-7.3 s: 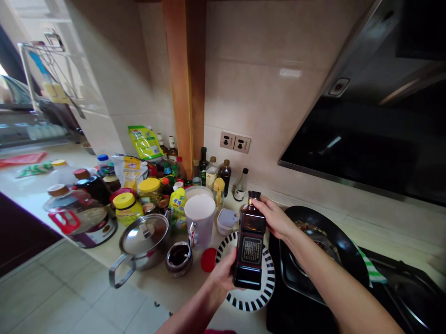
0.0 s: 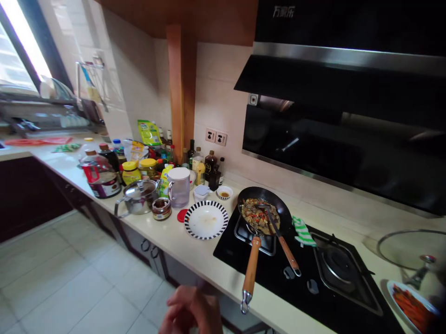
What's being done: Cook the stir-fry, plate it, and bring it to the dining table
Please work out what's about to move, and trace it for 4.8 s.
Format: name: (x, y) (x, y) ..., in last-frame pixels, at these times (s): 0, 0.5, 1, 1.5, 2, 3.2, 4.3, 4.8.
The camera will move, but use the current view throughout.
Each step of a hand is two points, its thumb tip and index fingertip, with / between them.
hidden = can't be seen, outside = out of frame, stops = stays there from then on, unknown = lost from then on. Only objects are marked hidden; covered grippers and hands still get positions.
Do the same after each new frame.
metal spatula with wooden handle: (278, 236) (279, 235) (287, 233) (284, 243) (284, 237) (280, 224) hidden (287, 234)

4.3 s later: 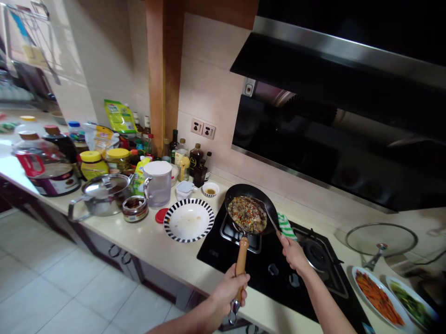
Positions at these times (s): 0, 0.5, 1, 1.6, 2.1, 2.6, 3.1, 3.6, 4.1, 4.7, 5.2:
metal spatula with wooden handle: hidden (274, 233) (274, 237) (280, 240) (286, 223) (279, 214) (267, 215) (269, 214) (255, 207) (245, 210) (269, 211)
left hand: (251, 273)/(242, 274) (251, 274)/(242, 274) (251, 274)/(242, 274) (252, 275)/(243, 274) (252, 274)/(243, 273) (251, 274)/(242, 274) (249, 275)/(244, 274) (250, 275)/(243, 273) (249, 272)/(242, 271) (250, 271)/(242, 273) (249, 264)/(240, 270)

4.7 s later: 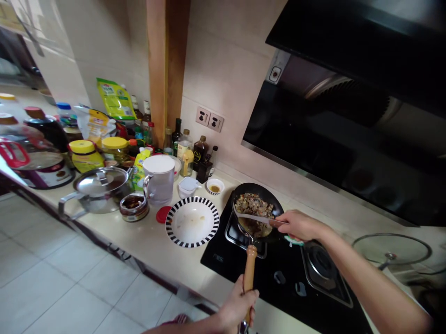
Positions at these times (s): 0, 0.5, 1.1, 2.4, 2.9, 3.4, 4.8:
metal spatula with wooden handle: (258, 219) (282, 219) (306, 214) (273, 190) (292, 228) (304, 255) hidden
left hand: (260, 287)/(250, 285) (259, 279)/(248, 281) (260, 281)/(248, 275) unknown
right hand: (283, 231)/(280, 235) (302, 237)/(299, 234) (329, 208)/(327, 210) (294, 187)/(291, 188) (322, 242)/(300, 232) (358, 291)/(325, 270) unknown

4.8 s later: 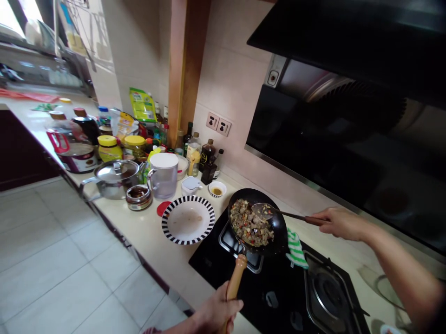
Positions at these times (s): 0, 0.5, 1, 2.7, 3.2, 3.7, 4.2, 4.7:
metal spatula with wooden handle: hidden (267, 194) (283, 216) (291, 269) (288, 243) (267, 226) stops

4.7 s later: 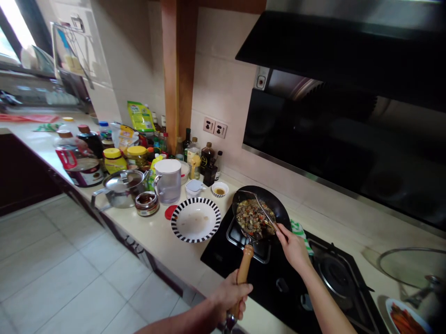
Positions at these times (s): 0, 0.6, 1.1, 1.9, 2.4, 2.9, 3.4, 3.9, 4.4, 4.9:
metal spatula with wooden handle: (267, 216) (273, 228) (292, 239) (289, 249) (276, 239) (270, 234) (279, 246) (279, 262) (273, 252) (274, 243)
right hand: (280, 231)/(278, 224) (285, 239)/(282, 232) (302, 262)/(299, 255) (303, 280)/(299, 271) (290, 280)/(288, 261) (286, 264)/(280, 248) (292, 282)/(288, 267) (295, 306)/(290, 284) (289, 283)/(283, 268) (286, 272)/(282, 258)

